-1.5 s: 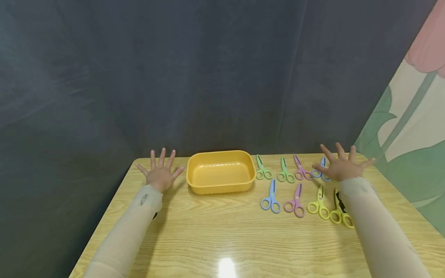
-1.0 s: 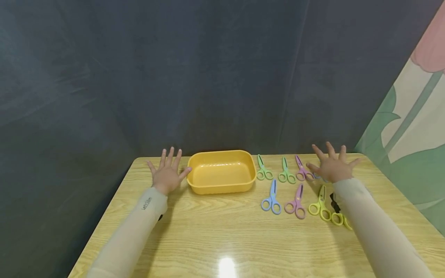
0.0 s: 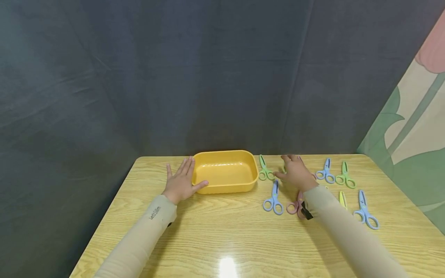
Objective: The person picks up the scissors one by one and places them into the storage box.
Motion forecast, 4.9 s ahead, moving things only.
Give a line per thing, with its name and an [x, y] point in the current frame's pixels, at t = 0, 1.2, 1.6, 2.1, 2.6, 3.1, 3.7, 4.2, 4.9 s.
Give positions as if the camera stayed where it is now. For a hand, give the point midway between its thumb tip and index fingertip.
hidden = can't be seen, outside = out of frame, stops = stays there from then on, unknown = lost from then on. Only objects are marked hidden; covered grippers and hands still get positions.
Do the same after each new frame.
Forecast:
green scissors: [265, 169] [265, 168] [265, 167] [265, 168] [265, 168] [264, 165] [266, 157] [257, 156] [243, 162]
right hand: [283, 164] [270, 177] [270, 178] [269, 179] [270, 178] [271, 176] [273, 167] [263, 164] [249, 170]

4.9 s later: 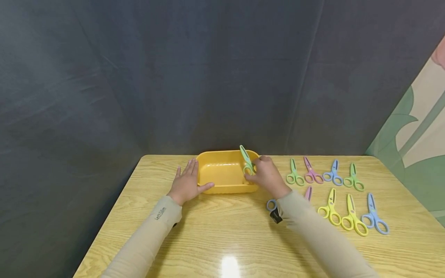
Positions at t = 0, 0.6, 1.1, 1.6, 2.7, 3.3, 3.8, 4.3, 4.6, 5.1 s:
green scissors: [248, 162] [246, 166] [243, 167] [241, 170] [240, 173] stops
right hand: [254, 171] [252, 175] [250, 178] [249, 180] [249, 182] [250, 181] [249, 182] [247, 180] [245, 175] [247, 168]

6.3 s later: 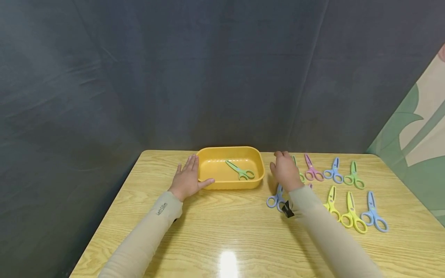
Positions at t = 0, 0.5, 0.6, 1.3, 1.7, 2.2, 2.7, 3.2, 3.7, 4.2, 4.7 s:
green scissors: [298, 171] [298, 171] [298, 171] [292, 164] [291, 164] [290, 163] [290, 163] [290, 167] [289, 167] [288, 166] [284, 161]
right hand: [279, 159] [291, 168] [293, 171] [296, 176] [297, 179] [297, 178] [296, 178] [295, 179] [295, 178] [295, 177] [291, 172]

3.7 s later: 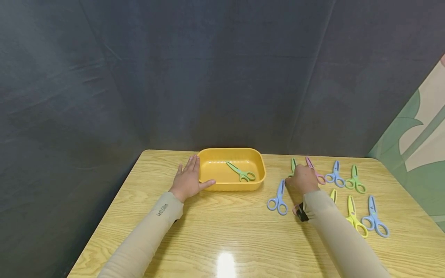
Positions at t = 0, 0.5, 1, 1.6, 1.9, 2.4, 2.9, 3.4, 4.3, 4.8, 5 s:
green scissors: [294, 168] [293, 167] [289, 162] [284, 158] [278, 156] [269, 153] [260, 154] [253, 158] [247, 163] stops
right hand: [296, 181] [296, 179] [292, 174] [287, 170] [281, 167] [273, 161] [264, 162] [257, 167] [251, 177] stops

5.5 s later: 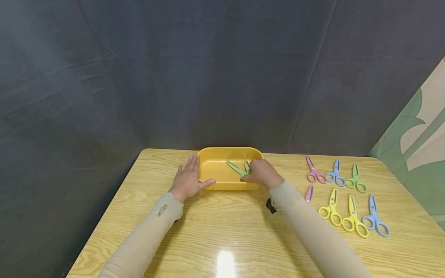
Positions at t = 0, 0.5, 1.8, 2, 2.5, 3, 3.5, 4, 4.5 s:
right hand: [252, 179] [252, 179] [249, 171] [249, 170] [252, 169] [263, 169] [274, 171] [279, 182] [279, 199]

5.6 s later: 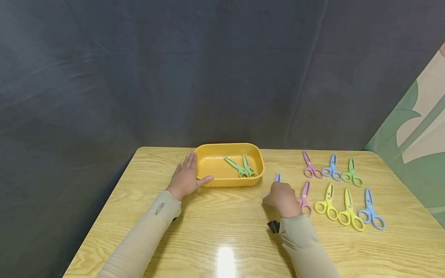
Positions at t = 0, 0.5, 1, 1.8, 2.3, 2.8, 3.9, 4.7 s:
blue scissors: [275, 189] [277, 184] [275, 185] [275, 184] [275, 182] [274, 177] [270, 165] [256, 159]
right hand: [276, 201] [275, 202] [276, 200] [278, 197] [278, 194] [279, 188] [273, 174] [259, 169]

